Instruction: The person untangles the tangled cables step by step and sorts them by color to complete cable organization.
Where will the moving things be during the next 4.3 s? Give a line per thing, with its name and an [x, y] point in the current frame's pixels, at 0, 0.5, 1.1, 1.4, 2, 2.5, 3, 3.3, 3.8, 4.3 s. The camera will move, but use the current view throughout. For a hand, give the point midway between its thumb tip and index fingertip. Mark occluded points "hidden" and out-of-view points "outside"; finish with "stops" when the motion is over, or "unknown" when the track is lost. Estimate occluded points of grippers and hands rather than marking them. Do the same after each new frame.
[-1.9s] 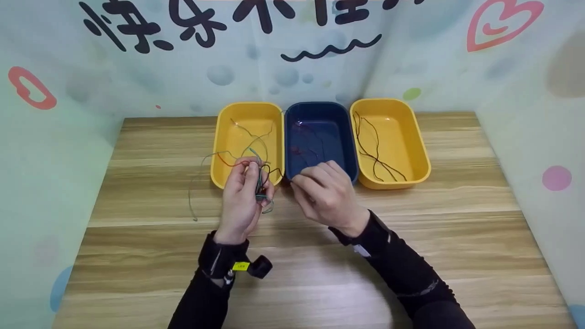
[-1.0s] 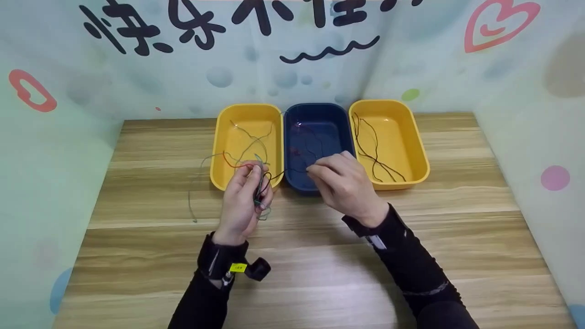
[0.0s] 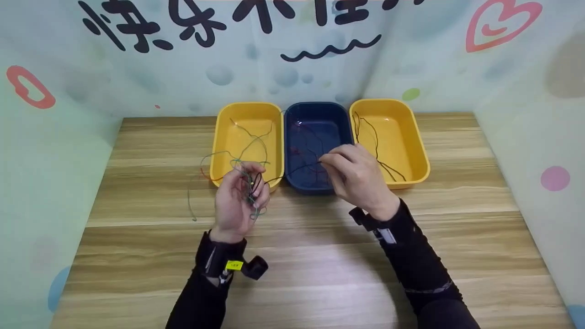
tangled bunch of cables: [250, 185] [246, 175] [230, 175] [227, 175] [215, 172] [206, 169] [211, 166] [227, 169] [250, 182] [262, 194]
black cable: [280, 177] [277, 174] [267, 179] [264, 182] [259, 193] [258, 198] [269, 190] [287, 175] [314, 167] [324, 170]
red cable: [208, 175] [213, 170] [196, 176] [195, 175] [185, 172] [178, 170] [186, 165] [213, 172] [237, 187] [257, 197]
left hand: [251, 163] [263, 161] [231, 150] [226, 150] [213, 149] [205, 147] [217, 148] [243, 159] [262, 181] [269, 195]
right hand: [320, 155] [320, 156] [310, 173] [307, 181] [300, 202] [301, 208] [318, 194] [347, 163] [368, 139] [375, 135]

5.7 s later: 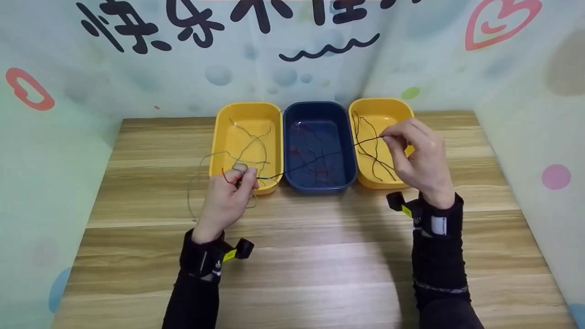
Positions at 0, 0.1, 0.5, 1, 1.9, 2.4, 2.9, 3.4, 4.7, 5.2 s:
tangled bunch of cables: [239, 176] [237, 175] [227, 171] [189, 161] [198, 161] [203, 162] [204, 163] [207, 164] [218, 164] [221, 165]
black cable: [317, 158] [317, 158] [322, 151] [389, 126] [397, 108] [405, 113] [398, 125] [378, 138] stops
red cable: [229, 180] [226, 179] [216, 177] [166, 171] [176, 170] [182, 171] [184, 171] [187, 171] [199, 170] [204, 172]
left hand: [253, 172] [251, 171] [241, 168] [200, 153] [212, 152] [215, 153] [218, 154] [221, 155] [233, 158] [237, 159]
right hand: [382, 129] [382, 129] [393, 125] [431, 113] [447, 109] [464, 115] [444, 121] [396, 141] [386, 162] [387, 154]

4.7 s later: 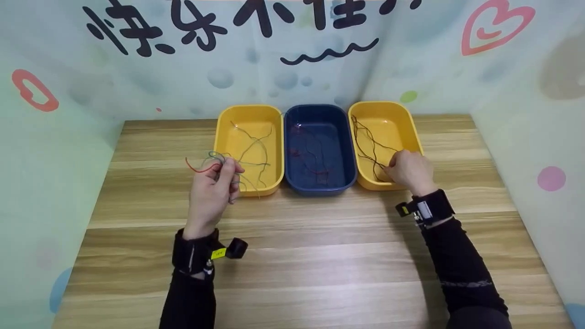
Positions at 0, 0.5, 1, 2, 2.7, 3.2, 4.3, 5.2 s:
tangled bunch of cables: [220, 164] [223, 166] [228, 168] [254, 178] [273, 186] [278, 187] [264, 187] [266, 199]
green cable: hidden hidden hidden [279, 189] [288, 191] [294, 186] [302, 179] [316, 179]
red cable: [202, 170] [207, 172] [212, 175] [243, 188] [266, 193] [275, 192] [261, 187] [268, 197]
left hand: [236, 159] [239, 159] [245, 161] [268, 170] [279, 181] [288, 186] [275, 174] [277, 194]
right hand: [385, 163] [386, 156] [376, 143] [323, 171] [296, 192] [306, 181] [336, 172] [357, 157]

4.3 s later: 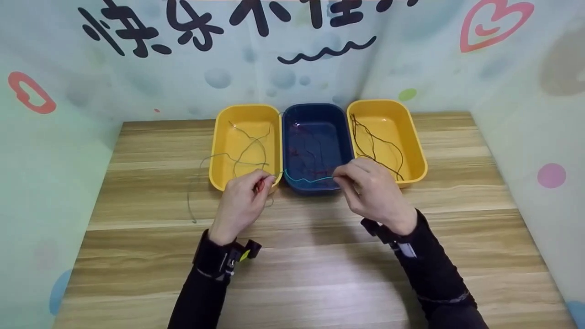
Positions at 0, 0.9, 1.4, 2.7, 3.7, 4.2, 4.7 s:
tangled bunch of cables: [262, 187] [264, 199] [248, 190] [203, 174] [205, 175] stops
green cable: [300, 179] [313, 178] [313, 171] [313, 139] [316, 120] [287, 115] [269, 114]
red cable: [259, 187] [266, 197] [245, 189] [181, 159] [186, 158] [186, 159] [192, 160]
left hand: [273, 174] [275, 194] [260, 182] [196, 150] [199, 150] stops
right hand: [334, 171] [355, 156] [363, 152] [384, 145] [381, 125] [349, 112] [311, 109]

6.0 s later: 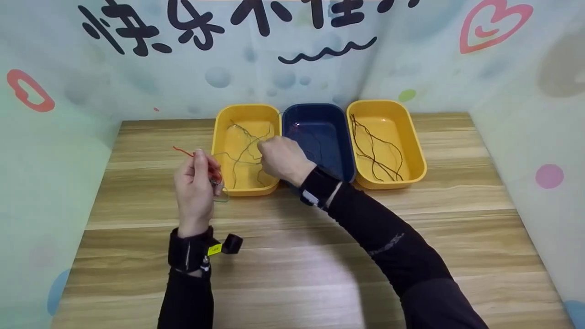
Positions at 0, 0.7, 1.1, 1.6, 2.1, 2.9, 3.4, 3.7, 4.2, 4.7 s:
tangled bunch of cables: [214, 180] [215, 180] [216, 180] [216, 180] [217, 180] [253, 183] [274, 186] [275, 187] [275, 187] [273, 197]
green cable: [247, 133] [247, 137] [248, 136] [250, 136] [252, 145] stops
red cable: [199, 159] [200, 159] [201, 160] [201, 159] [203, 160] [261, 175] [285, 189] [290, 193] [294, 194] [300, 186]
left hand: [208, 152] [210, 152] [211, 153] [211, 153] [213, 152] [260, 170] [281, 185] [283, 189] [286, 191] [280, 187]
right hand: [266, 149] [260, 163] [259, 166] [259, 166] [272, 162] [310, 159] [299, 193] [299, 196] [308, 192] [319, 181]

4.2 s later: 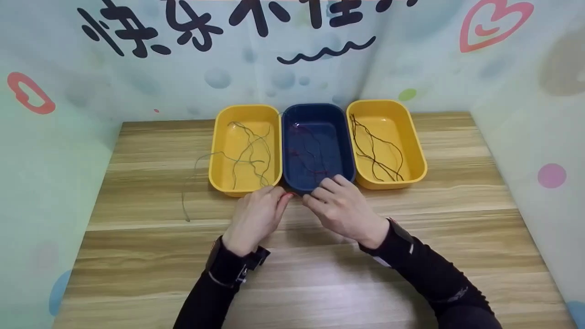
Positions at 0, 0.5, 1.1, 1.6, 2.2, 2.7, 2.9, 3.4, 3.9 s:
tangled bunch of cables: [274, 187] [272, 198] [254, 187] [246, 185] [267, 200] [247, 183] [240, 172] [238, 170] [222, 177]
red cable: [293, 195] [299, 187] [291, 189] [299, 188] [309, 192] [302, 179] [295, 177] [297, 172] [335, 140]
left hand: [285, 192] [279, 188] [260, 172] [251, 170] [280, 191] [256, 168] [245, 163] [237, 158] [219, 152]
right hand: [307, 192] [318, 182] [325, 183] [341, 171] [351, 165] [350, 170] [345, 174] [351, 168] [375, 149]

